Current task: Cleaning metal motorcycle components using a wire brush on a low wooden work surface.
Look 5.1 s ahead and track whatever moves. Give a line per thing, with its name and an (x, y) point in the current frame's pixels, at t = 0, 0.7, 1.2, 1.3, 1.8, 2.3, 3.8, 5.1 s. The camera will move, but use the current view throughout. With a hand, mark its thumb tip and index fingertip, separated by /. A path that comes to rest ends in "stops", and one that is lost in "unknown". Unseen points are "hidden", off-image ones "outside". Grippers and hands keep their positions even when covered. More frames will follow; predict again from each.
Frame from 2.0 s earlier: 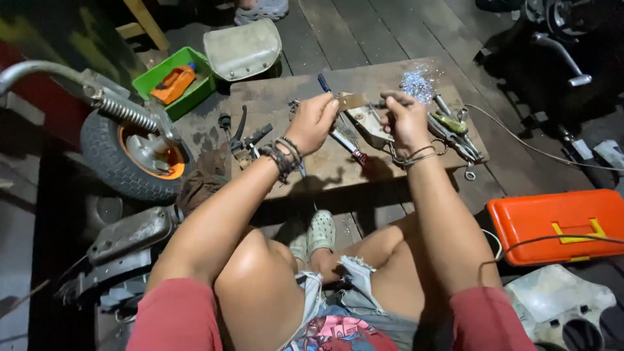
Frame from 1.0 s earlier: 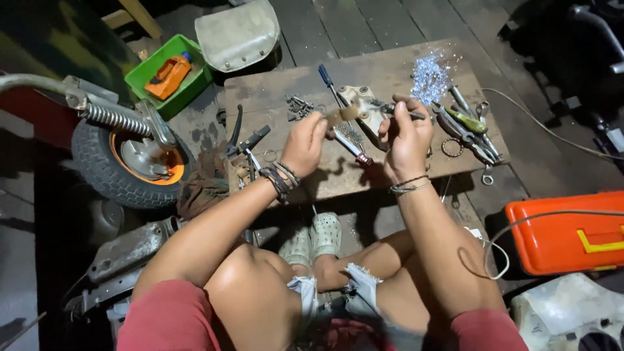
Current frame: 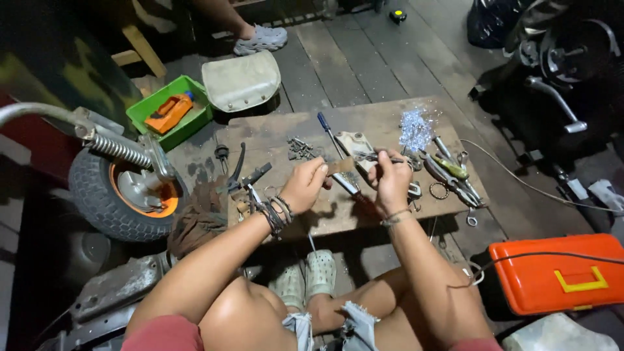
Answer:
small rusty brown metal piece: (340, 167) (292, 181) (311, 168) (308, 169) (311, 186) (312, 184) (320, 191) (316, 190)
thin dark metal scraping tool: (380, 158) (357, 166) (345, 151) (347, 154) (352, 178) (355, 182) (347, 176) (345, 188)
left hand: (324, 166)/(321, 182) (282, 182)/(280, 197) (300, 170)/(301, 187) (300, 169)/(301, 184) (302, 185)/(300, 196) (304, 185)/(300, 197) (313, 184)/(313, 198) (312, 187)/(311, 198)
right hand: (386, 152)/(380, 150) (353, 161)/(348, 161) (342, 146)/(339, 145) (343, 151)/(341, 150) (352, 168)/(350, 169) (348, 178)/(352, 176) (342, 177)/(340, 171) (342, 191)/(344, 186)

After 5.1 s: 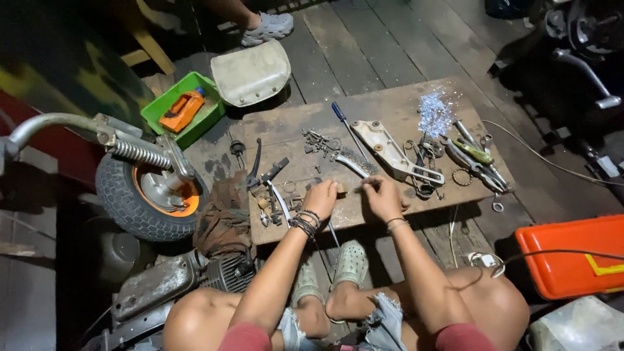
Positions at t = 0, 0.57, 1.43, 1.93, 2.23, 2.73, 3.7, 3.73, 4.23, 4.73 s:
small rusty brown metal piece: (339, 187) (343, 189) (344, 190) (344, 189) (342, 189) (341, 188) (333, 181) (333, 179) (355, 159) (357, 179)
left hand: (336, 184)/(334, 195) (339, 185)/(335, 197) (339, 186)/(334, 198) (339, 187)/(335, 198) (338, 187)/(333, 198) (338, 186)/(333, 197) (326, 180)/(326, 191) (323, 179)/(324, 190) (335, 175)/(339, 172) (345, 189)/(340, 186)

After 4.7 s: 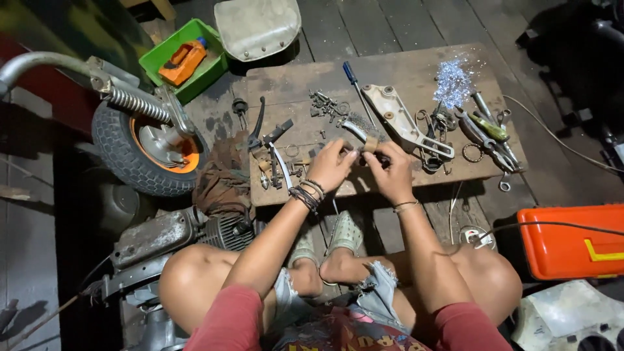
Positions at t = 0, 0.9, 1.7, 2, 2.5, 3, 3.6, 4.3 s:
small rusty brown metal piece: (370, 144) (353, 149) (354, 154) (355, 157) (353, 153) (352, 161) (354, 158) (351, 164)
left hand: (357, 154)/(351, 152) (351, 151)/(351, 152) (353, 154)/(349, 159) (348, 153)/(346, 160) (348, 153)/(345, 158) (349, 159)/(343, 164) stops
right hand: (365, 154)/(371, 153) (371, 149)/(371, 145) (376, 153)/(373, 147) (367, 158)/(361, 153) (368, 157)/(365, 149) (372, 158)/(372, 150) (369, 160)/(370, 153) (366, 168)/(367, 159)

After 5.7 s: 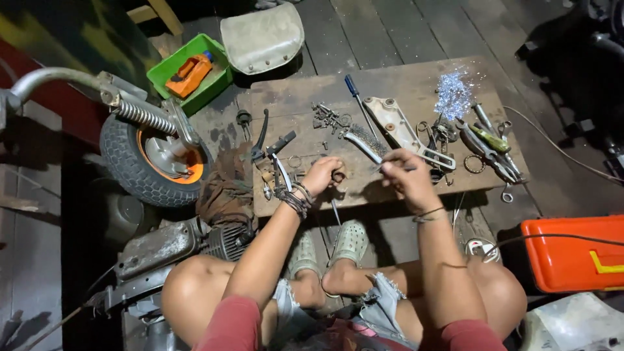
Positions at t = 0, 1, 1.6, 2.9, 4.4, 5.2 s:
small rusty brown metal piece: (338, 175) (347, 170) (352, 167) (340, 159) hidden (349, 164)
thin dark metal scraping tool: (395, 168) (396, 163) (377, 168) (386, 158) (383, 173) (383, 162)
left hand: (341, 162)/(345, 163) (344, 162)/(346, 174) (347, 164)/(346, 174) (339, 156)/(338, 167) (358, 174)/(352, 179) (347, 163)/(343, 169)
right hand: (386, 164)/(387, 158) (391, 157)/(393, 151) (374, 165)/(376, 158) (377, 156)/(377, 149) (380, 165)/(382, 163) (381, 156)/(383, 154)

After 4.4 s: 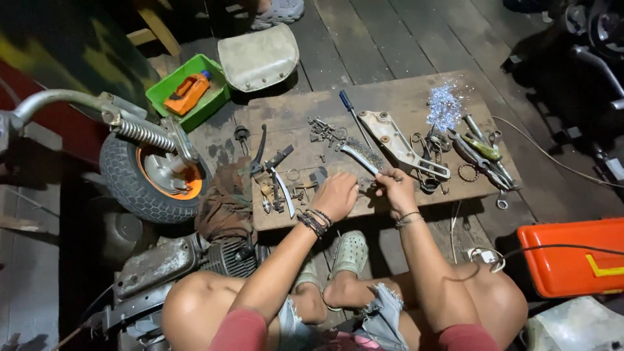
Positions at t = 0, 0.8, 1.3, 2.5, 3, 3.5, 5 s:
small rusty brown metal piece: hidden (348, 175) (350, 172) (348, 156) (355, 162) (348, 159) (356, 174)
thin dark metal scraping tool: (382, 182) (382, 172) (378, 170) (390, 165) (385, 164) (383, 172) (383, 166)
left hand: (357, 185)/(351, 190) (346, 174)/(342, 180) (348, 180)/(351, 175) (349, 168)/(348, 158) (355, 172)/(352, 161) (351, 167)/(347, 157) (358, 181)/(354, 174)
right hand: (379, 175)/(381, 172) (379, 167)/(382, 164) (378, 167)/(379, 164) (389, 168)/(388, 156) (384, 170)/(377, 158) (382, 178)/(375, 167) (381, 171)/(375, 160)

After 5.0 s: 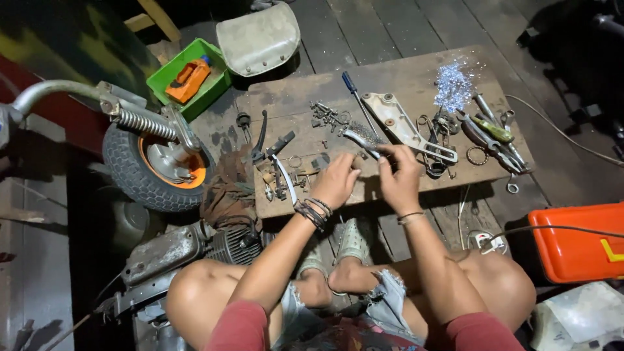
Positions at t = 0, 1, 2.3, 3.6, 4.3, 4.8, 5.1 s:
small rusty brown metal piece: (357, 163) (293, 145) (339, 168) (363, 158) (354, 163) (357, 159) (358, 157)
thin dark metal scraping tool: (384, 154) (367, 162) hidden hidden hidden hidden hidden
wire brush with red handle: (366, 143) (366, 143) (375, 150) (389, 144) (387, 155) (395, 150) (399, 150)
left hand: (359, 170)/(355, 164) (298, 152)/(283, 141) (335, 179)/(331, 164) (361, 167)/(357, 155) (349, 171)/(342, 163) (352, 166)/(342, 157) (354, 163)/(345, 156)
right hand: (382, 160)/(376, 148) (371, 175)/(368, 163) (400, 161)/(410, 151) (393, 164)/(399, 148) (385, 184)/(395, 161) (391, 186)/(402, 158) (394, 185)/(404, 158)

